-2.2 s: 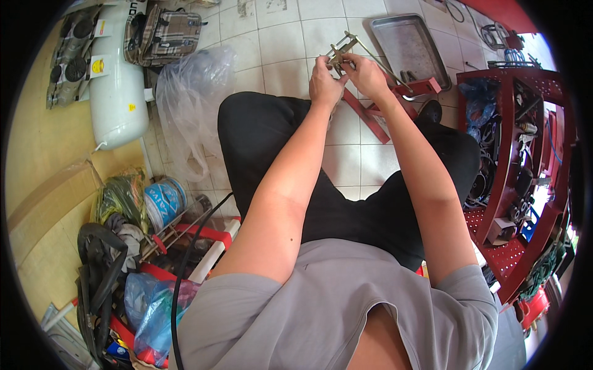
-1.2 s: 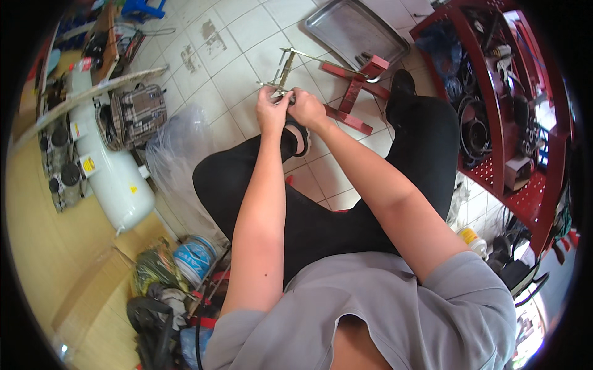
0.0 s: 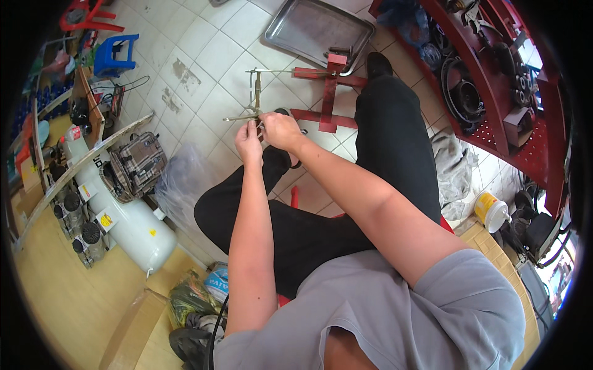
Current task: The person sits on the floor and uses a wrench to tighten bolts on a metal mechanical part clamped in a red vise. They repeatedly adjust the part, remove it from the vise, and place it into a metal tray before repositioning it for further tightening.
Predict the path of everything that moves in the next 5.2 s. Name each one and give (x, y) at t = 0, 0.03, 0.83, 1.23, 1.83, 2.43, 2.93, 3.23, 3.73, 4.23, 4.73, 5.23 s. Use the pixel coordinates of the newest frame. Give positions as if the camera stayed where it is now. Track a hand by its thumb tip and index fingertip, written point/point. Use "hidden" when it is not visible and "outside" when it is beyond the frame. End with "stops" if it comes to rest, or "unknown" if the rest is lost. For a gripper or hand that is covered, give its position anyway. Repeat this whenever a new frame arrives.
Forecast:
brass frame with curved arms: (257, 92) (258, 92) (257, 83) (257, 80) (257, 83) (258, 88) stops
left hand: (253, 120)/(258, 120) (252, 120)/(256, 119) (251, 115)/(246, 115) (252, 115)/(245, 114) (255, 114)/(253, 112) (258, 113)/(262, 112) (258, 114)/(263, 113) (260, 114)/(260, 111) (257, 114)/(266, 113) stops
right hand: (265, 126)/(267, 123) (265, 126)/(266, 123) (251, 108)/(251, 104) (246, 109)/(240, 97) (255, 111)/(240, 110) (266, 106)/(258, 105) (269, 107)/(262, 105) stops

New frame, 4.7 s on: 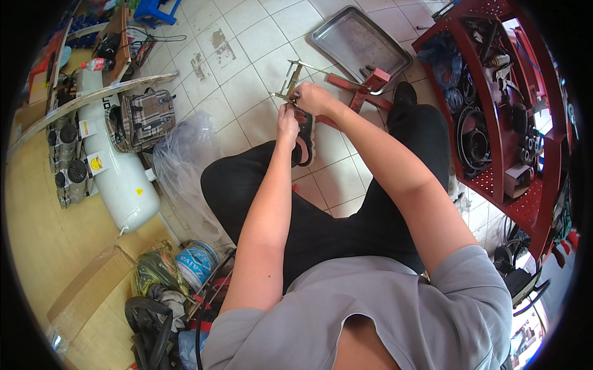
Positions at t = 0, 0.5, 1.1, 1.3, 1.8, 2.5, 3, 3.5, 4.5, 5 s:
silver combination wrench: hidden hidden hidden (325, 105) (323, 100) (320, 92) (316, 106) (310, 111) (306, 112) (302, 83)
left hand: (287, 102)/(297, 106) (286, 102)/(295, 107) (290, 104)/(291, 107) (292, 102)/(291, 102) (290, 104)/(291, 103) (315, 101)/(308, 94) (316, 101)/(311, 91) (317, 96)/(310, 90) (299, 111)/(292, 101) (310, 103)/(303, 98)
right hand: (300, 100)/(293, 98) (301, 100)/(292, 98) (292, 105)/(297, 103) (288, 105)/(297, 104) (290, 105)/(293, 101) (314, 95)/(319, 93) (324, 107)/(324, 102) (318, 118)/(315, 109) (313, 114)/(314, 110) (298, 88)/(297, 85)

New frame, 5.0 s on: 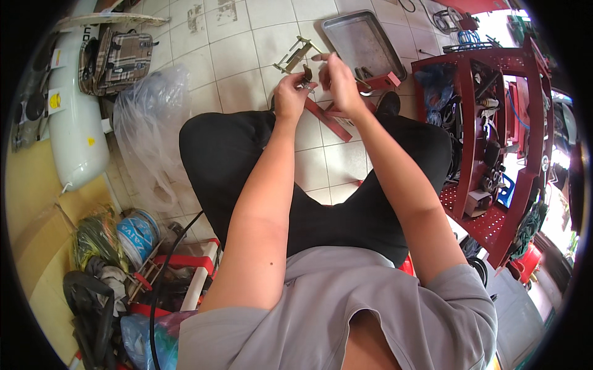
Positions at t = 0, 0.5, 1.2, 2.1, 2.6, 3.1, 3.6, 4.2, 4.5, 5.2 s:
silver combination wrench: (321, 59) (286, 79) (304, 90) (290, 88) (281, 88) (277, 85) (275, 83) (261, 71) (271, 77) hidden
left hand: (311, 83)/(304, 76) (295, 76)/(294, 82) (291, 78)/(296, 84) (300, 81)/(307, 90) (292, 78)/(290, 81) (290, 79)/(288, 83) (275, 79)/(275, 78) (263, 62)/(243, 69) (272, 87)/(260, 77) (297, 95)/(301, 94)
right hand: (317, 62)/(312, 60) (293, 67)/(296, 67) (296, 68)/(297, 68) (289, 65)/(293, 67) (293, 66)/(294, 68) (300, 88)/(297, 71) (291, 88)/(291, 79) (293, 88)/(297, 83) stops

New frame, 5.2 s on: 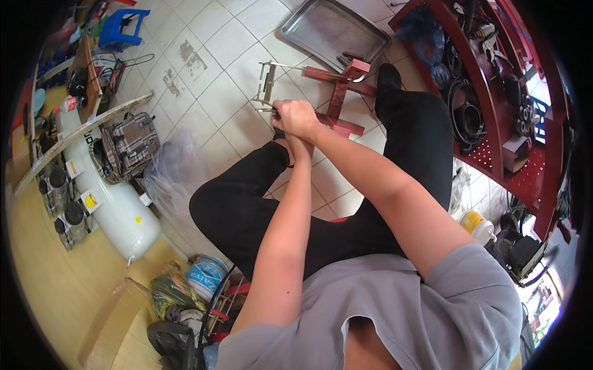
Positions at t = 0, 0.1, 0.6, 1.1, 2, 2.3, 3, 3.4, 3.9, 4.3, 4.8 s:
silver combination wrench: hidden hidden hidden (260, 126) (267, 122) (267, 127) (269, 115) (268, 117) (267, 123) (271, 117) (282, 131)
curved slotted brass arm: hidden hidden hidden (275, 107) (284, 110) (285, 109) (283, 110) (285, 111) (284, 112) (285, 115) (299, 140)
left hand: (286, 119)/(291, 114) (284, 119)/(289, 114) (294, 134)/(269, 124) (263, 117)/(267, 120) (275, 108)/(278, 116) (280, 113)/(276, 123) (275, 110)/(278, 113) (276, 110)/(277, 114) (281, 114)/(274, 120) (280, 118)/(279, 118) (291, 138)/(287, 137)
right hand: (275, 119)/(280, 111) (274, 119)/(279, 111) (270, 117)/(276, 107) (272, 115)/(276, 108) (286, 115)/(281, 108) (288, 113)/(281, 105) (285, 114)/(281, 107) (284, 114)/(282, 107) (287, 113)/(285, 106) (291, 120)/(290, 104) (301, 147)/(300, 118)

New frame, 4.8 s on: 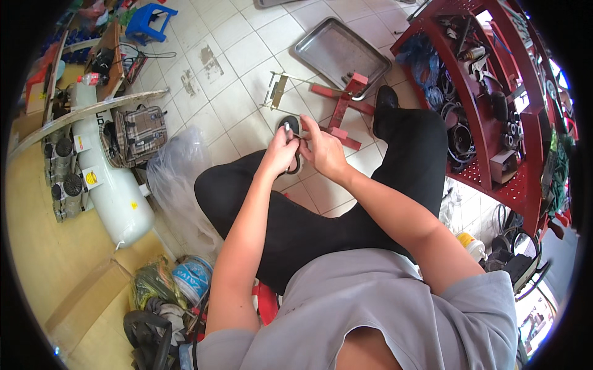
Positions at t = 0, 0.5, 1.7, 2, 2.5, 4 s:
silver combination wrench: (288, 131) (264, 139) (287, 136) (280, 147) (275, 142) hidden
curved slotted brass arm: (302, 139) (301, 135) (368, 89) (376, 83) (386, 80) (361, 96)
left hand: (295, 138)/(292, 137) (281, 143)/(276, 139) (284, 123)/(279, 109) (274, 128)/(276, 116) (277, 121)/(279, 115) (310, 116)/(317, 110)
right hand: (303, 144)/(305, 118) (310, 155)/(305, 118) (380, 78)/(364, 62) (386, 74)/(372, 58) (392, 66)/(382, 58) (352, 103)/(354, 104)

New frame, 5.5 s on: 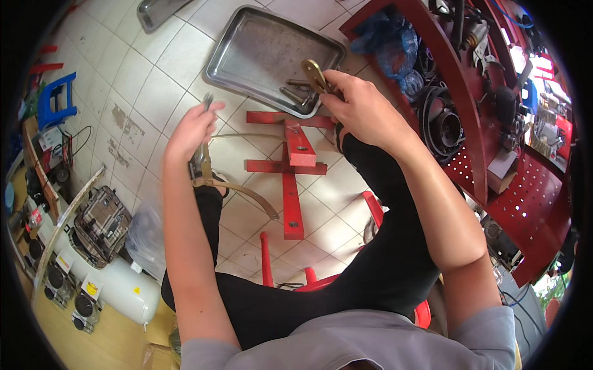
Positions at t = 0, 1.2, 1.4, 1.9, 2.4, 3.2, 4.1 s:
silver combination wrench: (206, 113) (243, 85) (203, 144) (288, 212) (333, 133) (337, 109) (352, 143)
curved slotted brass arm: (318, 80) (312, 89) (296, 90) stops
brass frame with curved arms: (201, 163) (201, 163) (201, 163) (201, 163) (201, 163) (210, 204) (205, 189)
left hand: (215, 114)/(224, 109) (242, 87)/(248, 88) (196, 137)/(205, 123) (257, 243)/(253, 229) (238, 178)/(232, 181) (319, 159)/(303, 135) (260, 226)/(259, 219)
right hand: (328, 98)/(325, 87) (322, 80)/(321, 77) (266, 64)/(268, 49) (296, 225)/(305, 211) (325, 152)/(323, 155) (337, 133)/(338, 123) (346, 139)/(339, 128)

